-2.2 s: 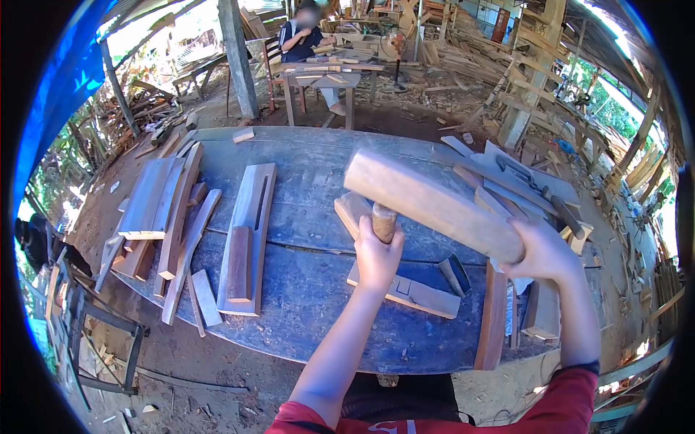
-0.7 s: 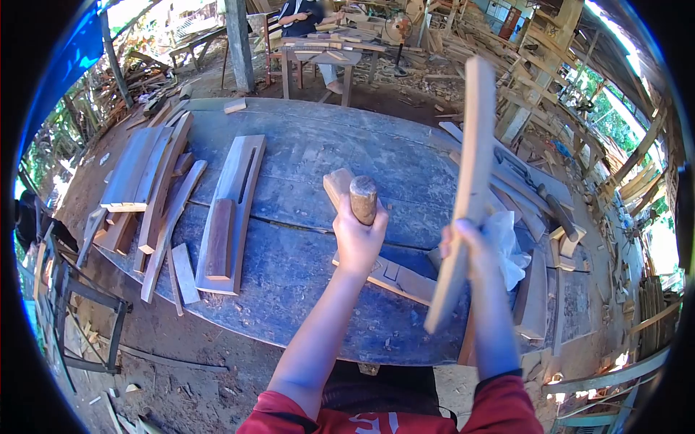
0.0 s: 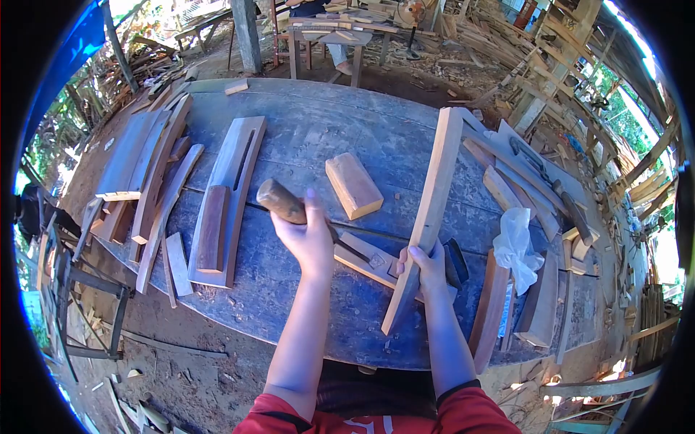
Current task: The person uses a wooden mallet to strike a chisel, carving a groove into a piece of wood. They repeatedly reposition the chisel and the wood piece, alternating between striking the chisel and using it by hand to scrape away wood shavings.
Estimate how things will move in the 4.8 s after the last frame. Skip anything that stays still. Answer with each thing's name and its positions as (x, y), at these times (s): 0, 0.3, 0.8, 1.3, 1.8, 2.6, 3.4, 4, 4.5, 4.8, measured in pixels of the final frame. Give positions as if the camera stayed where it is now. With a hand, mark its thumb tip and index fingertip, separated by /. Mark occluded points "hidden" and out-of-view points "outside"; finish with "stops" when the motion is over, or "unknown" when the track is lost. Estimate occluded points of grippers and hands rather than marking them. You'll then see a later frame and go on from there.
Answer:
long wooden bar mallet: (430, 217) (428, 217) (426, 218) (426, 214) (426, 218) (424, 217) (429, 240) (417, 240) (459, 144) (467, 112)
wooden-handled chisel: (304, 217) (310, 229) (322, 241) (327, 239) (336, 237) (345, 234) (345, 244) (349, 247) (353, 241) (349, 240)
left hand: (308, 192)/(301, 202) (287, 224)/(280, 205) (319, 231)/(313, 219) (326, 231)/(313, 219) (351, 235)/(321, 214) (366, 220)/(336, 215) (372, 225)/(335, 213) (374, 230)/(342, 220) stops
right hand: (410, 246)/(414, 240) (409, 246)/(414, 239) (408, 248)/(412, 238) (409, 247)/(413, 237) (408, 248)/(412, 236) (402, 254)/(412, 236) (534, 298)/(548, 253) (523, 310)/(533, 271) (538, 301)/(574, 259) (513, 304)/(542, 263)

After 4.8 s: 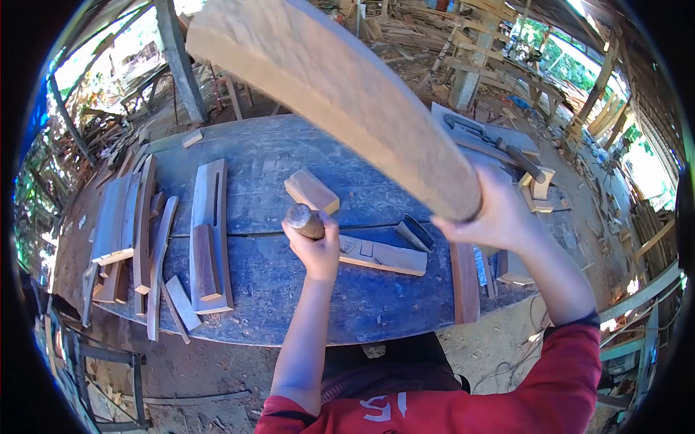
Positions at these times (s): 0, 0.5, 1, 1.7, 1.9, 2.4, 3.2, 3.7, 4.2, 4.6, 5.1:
long wooden bar mallet: (353, 109) (395, 187) (374, 202) (376, 200) (376, 200) (377, 199) (379, 197) stops
wooden-handled chisel: (312, 227) (310, 230) (305, 241) (299, 260) (298, 271) (302, 283) (297, 274) (307, 233) (296, 261) (299, 258) (299, 237)
left hand: (328, 213)/(303, 211) (324, 215)/(302, 214) (318, 226)/(300, 227) (301, 249)/(283, 252) (294, 264)/(275, 267) (295, 286)/(285, 286) (281, 276)/(280, 276) (317, 221)/(310, 223) (286, 257)/(284, 258) (296, 260)/(286, 241) (290, 225)/(286, 225)
right hand: (439, 225)/(448, 188) (396, 231)/(402, 205) (371, 213)/(370, 217) (375, 213)/(370, 216) (375, 213)/(370, 216) (376, 211)/(373, 215) (377, 210)/(373, 214) stops

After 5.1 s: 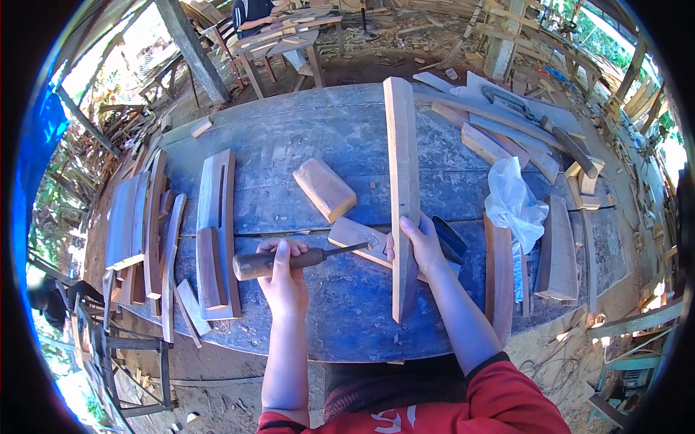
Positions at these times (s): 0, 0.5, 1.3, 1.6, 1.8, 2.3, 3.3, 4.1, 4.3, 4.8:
wooden-handled chisel: (295, 259) (300, 253) (294, 257) (297, 254) (305, 247) (293, 243) (302, 241) (317, 223) (318, 216) (320, 209)
left hand: (283, 245)/(280, 244) (298, 236)/(287, 234) (258, 246)/(271, 247) (279, 236)/(279, 238) (294, 228)/(291, 230) (284, 231)/(276, 231) (296, 230)/(281, 219) (319, 208)/(301, 196) (322, 200)/(301, 188) (327, 192)/(303, 181)

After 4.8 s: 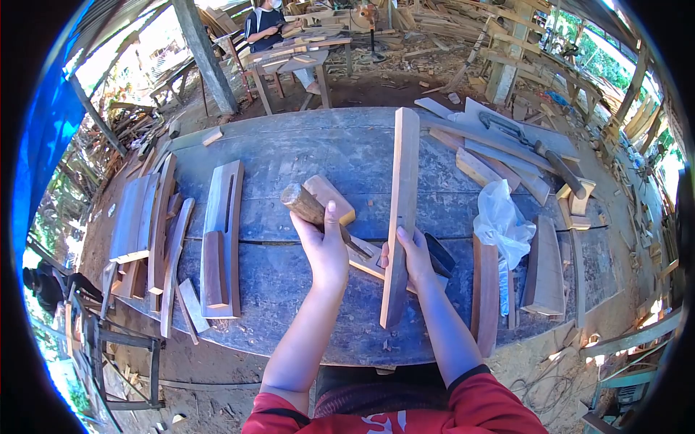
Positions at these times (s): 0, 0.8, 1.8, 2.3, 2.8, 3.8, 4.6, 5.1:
long wooden bar mallet: (403, 216) (403, 216) (402, 215) (402, 215) (402, 215) (404, 215) (487, 205) (586, 190)
wooden-handled chisel: (323, 218) (324, 213) (330, 204) (325, 201) (320, 201) (364, 193) (391, 221) (397, 225)
left hand: (329, 203)/(309, 193) (331, 199)/(310, 187) (340, 189)/(315, 180) (333, 188)/(317, 183) (328, 187)/(313, 183) (380, 190)/(354, 182) (400, 217)/(377, 202) (406, 224)/(385, 206)
right hand: (399, 225)/(395, 232) (399, 226)/(394, 231) (399, 226)/(394, 231) (398, 227)/(394, 230) (398, 227)/(392, 230) (399, 227)/(393, 230) (526, 297)/(541, 258) (536, 297)/(558, 264)

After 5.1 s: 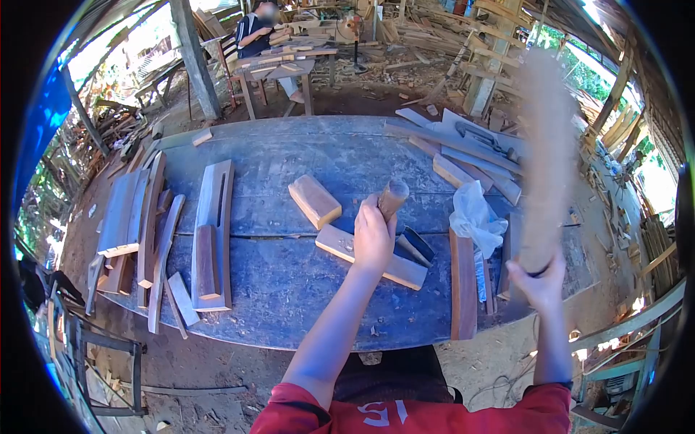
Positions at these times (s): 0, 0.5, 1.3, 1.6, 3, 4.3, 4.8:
long wooden bar mallet: (543, 174) (452, 215) (463, 233) (459, 238) (440, 237) stops
wooden-handled chisel: (384, 212) (390, 215) (397, 221) (399, 223) (416, 269) (462, 230) (414, 232)
flat wood piece with marked groove: (369, 258) (369, 258) (369, 258) (369, 258) (376, 253) (359, 242) (366, 254)
left hand: (392, 212)/(374, 195) (397, 219)/(382, 199) (400, 224)/(391, 205) (401, 228)/(394, 209) (355, 266)/(348, 236) (341, 251)/(330, 261) (342, 275)/(337, 248)
right hand: (509, 267)/(526, 240) (486, 287)/(495, 260) (464, 267)/(481, 255) (459, 262)/(475, 249) (431, 274)/(437, 261) (511, 221)/(511, 220) (444, 207)/(450, 212)

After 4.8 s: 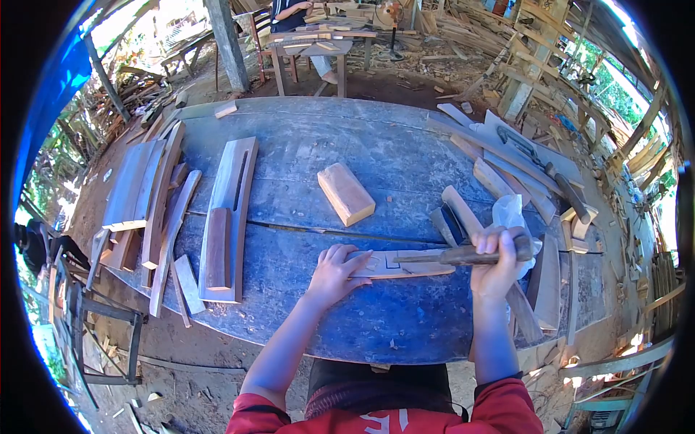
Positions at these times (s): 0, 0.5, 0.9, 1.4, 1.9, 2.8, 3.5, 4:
wooden-handled chisel: (465, 255) (439, 251) (409, 220) (386, 209) (399, 199) (433, 235) (435, 243) (426, 250)
left hand: (370, 283)/(368, 253) (370, 284)/(366, 251) (371, 284)/(366, 251) (376, 275)/(368, 241) (416, 225)/(416, 199) (378, 283)/(371, 250) stops
right hand: (502, 233)/(507, 238) (464, 227)/(473, 231) (390, 200)/(404, 202) (356, 194)/(372, 189) (378, 194)/(415, 172) (455, 188)/(457, 196) (477, 207)/(475, 217) (453, 225)/(456, 231)

